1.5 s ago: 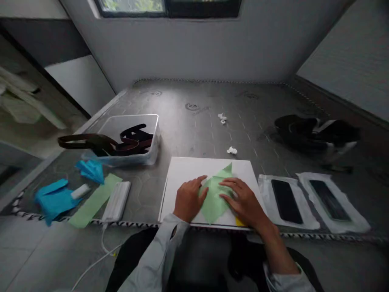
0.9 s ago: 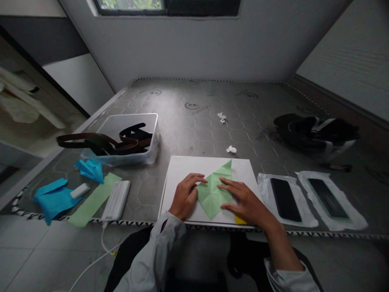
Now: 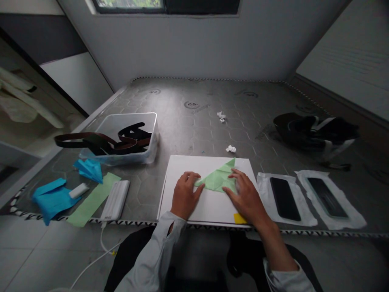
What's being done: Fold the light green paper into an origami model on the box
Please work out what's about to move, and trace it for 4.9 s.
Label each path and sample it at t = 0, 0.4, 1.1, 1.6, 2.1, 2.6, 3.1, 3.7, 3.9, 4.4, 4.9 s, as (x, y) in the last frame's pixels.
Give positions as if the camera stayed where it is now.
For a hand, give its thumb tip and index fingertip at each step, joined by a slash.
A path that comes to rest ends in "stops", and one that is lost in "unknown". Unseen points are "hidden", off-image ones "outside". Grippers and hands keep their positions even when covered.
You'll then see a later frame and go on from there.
light green origami paper: (220, 179) (218, 177) (220, 175) (217, 188) (210, 177) (207, 177) (206, 177) (209, 178) (211, 181) (213, 190) (216, 189)
left hand: (202, 184)/(202, 179) (206, 188)/(205, 182) (205, 184)/(204, 175) (211, 188)/(213, 187) (210, 183)/(209, 182) (208, 181)/(206, 177) (206, 182)/(207, 184) (209, 185)/(211, 184) (209, 185)/(210, 183) (206, 184)/(209, 179) (198, 185)/(206, 181)
right hand: (226, 186)/(227, 180) (221, 191)/(216, 179) (230, 191)/(219, 182) (227, 180)/(223, 176) (208, 191)/(210, 177) (208, 192)/(207, 177) (208, 193)/(207, 180) (211, 193)/(209, 178) (218, 190)/(213, 177) (222, 185)/(220, 181) (232, 192)/(218, 180)

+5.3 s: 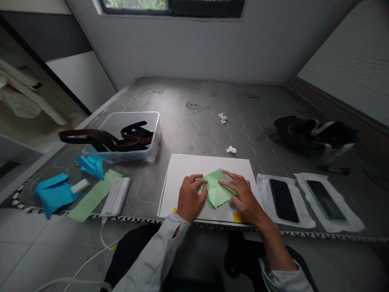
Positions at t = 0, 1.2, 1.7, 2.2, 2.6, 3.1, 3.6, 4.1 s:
light green origami paper: (217, 188) (218, 188) (220, 190) (220, 189) (218, 189) (219, 188) (215, 191) (209, 189)
left hand: (203, 186)/(208, 183) (212, 185)/(211, 184) (206, 186)/(208, 185) (214, 206)/(214, 189) (208, 188)/(210, 181) (207, 188)/(212, 182) (209, 188)/(210, 178) (206, 185)/(209, 192)
right hand: (233, 195)/(218, 181) (226, 189)/(224, 192) (230, 182)/(228, 178) (226, 208)/(218, 186) (224, 190)/(223, 183) (220, 180)/(229, 174) (219, 182)/(219, 180) (217, 188)/(217, 173)

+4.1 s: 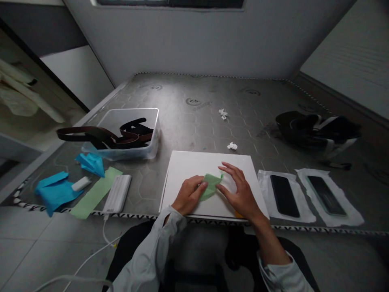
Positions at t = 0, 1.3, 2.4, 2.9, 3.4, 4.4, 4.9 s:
light green origami paper: (210, 185) (215, 182) (214, 180) (216, 181) (215, 177) (213, 182) (212, 181)
left hand: (208, 182)/(210, 189) (208, 183)/(209, 175) (206, 180)/(205, 177) (210, 187)/(213, 177) (210, 183)/(211, 177) (201, 183)/(210, 173) (207, 187)/(213, 170)
right hand: (219, 184)/(218, 169) (226, 182)/(227, 181) (218, 181)/(221, 179) (215, 189)/(214, 174) (220, 185)/(213, 177) (225, 184)/(217, 171) (217, 185)/(212, 171)

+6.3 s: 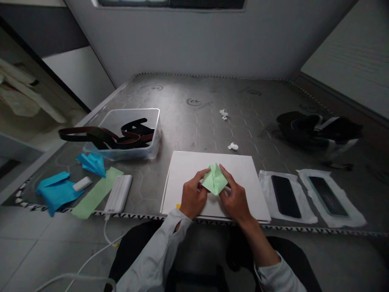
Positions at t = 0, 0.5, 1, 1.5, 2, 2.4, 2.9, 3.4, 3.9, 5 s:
light green origami paper: (215, 180) (208, 181) (210, 183) (215, 186) (214, 186) (215, 186) (214, 185) (212, 183) (206, 184) (210, 193)
left hand: (205, 186)/(211, 171) (206, 188)/(214, 171) (208, 189)/(215, 171) (208, 190)/(215, 174) (205, 188)/(215, 175) (204, 187)/(213, 174) (203, 188)/(213, 175) (206, 186)/(214, 173) (203, 185)/(211, 174) (211, 189)/(221, 185)
right hand: (220, 186)/(219, 165) (212, 188)/(213, 168) (216, 188)/(212, 171) (221, 189)/(213, 174) (223, 188)/(213, 173) (226, 189)/(216, 173) (226, 190)/(215, 174) (216, 187)/(211, 172) (217, 185)/(211, 171) (216, 179)/(220, 174)

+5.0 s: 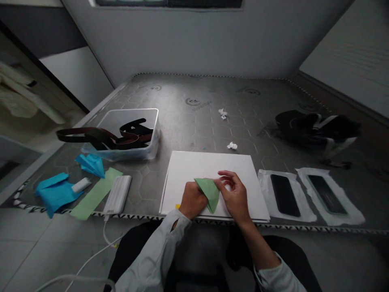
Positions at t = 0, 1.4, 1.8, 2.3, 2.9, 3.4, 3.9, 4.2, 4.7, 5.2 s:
light green origami paper: (209, 192) (213, 188) (214, 187) (213, 189) (210, 189) (209, 189) (210, 188) (210, 188) (210, 191) (206, 174)
left hand: (210, 189)/(220, 184) (202, 187)/(212, 174) (201, 188)/(213, 175) (203, 186)/(212, 177) (208, 192)/(210, 181) (209, 209)/(206, 191) (204, 183)/(204, 177) (203, 181)/(204, 182) (207, 183)/(207, 178) (202, 178)/(201, 178)
right hand: (215, 179)/(219, 173) (224, 190)/(213, 174) (223, 188)/(218, 175) (225, 187)/(214, 180) (218, 189)/(213, 184) (214, 200)/(212, 190) (218, 182)/(218, 184) (219, 182)/(217, 181) (216, 183)/(218, 183) (220, 177)/(224, 179)

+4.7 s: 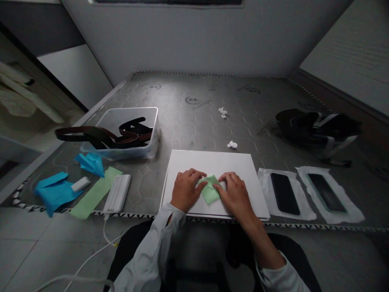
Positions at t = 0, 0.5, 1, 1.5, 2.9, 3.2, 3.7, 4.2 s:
light green origami paper: (210, 190) (206, 172) (213, 173) (218, 187) (214, 179) (212, 179) (213, 176) (211, 179)
left hand: (206, 182)/(207, 176) (202, 177)/(201, 177) (211, 193)/(217, 190) (206, 182)/(215, 176) (209, 180)/(212, 179) (207, 180)/(208, 178) (209, 181)/(207, 178) (210, 181)/(209, 169)
right hand: (216, 182)/(218, 182) (220, 176)/(224, 178) (220, 177)/(210, 180) (222, 177)/(221, 184) (220, 182)/(213, 171) stops

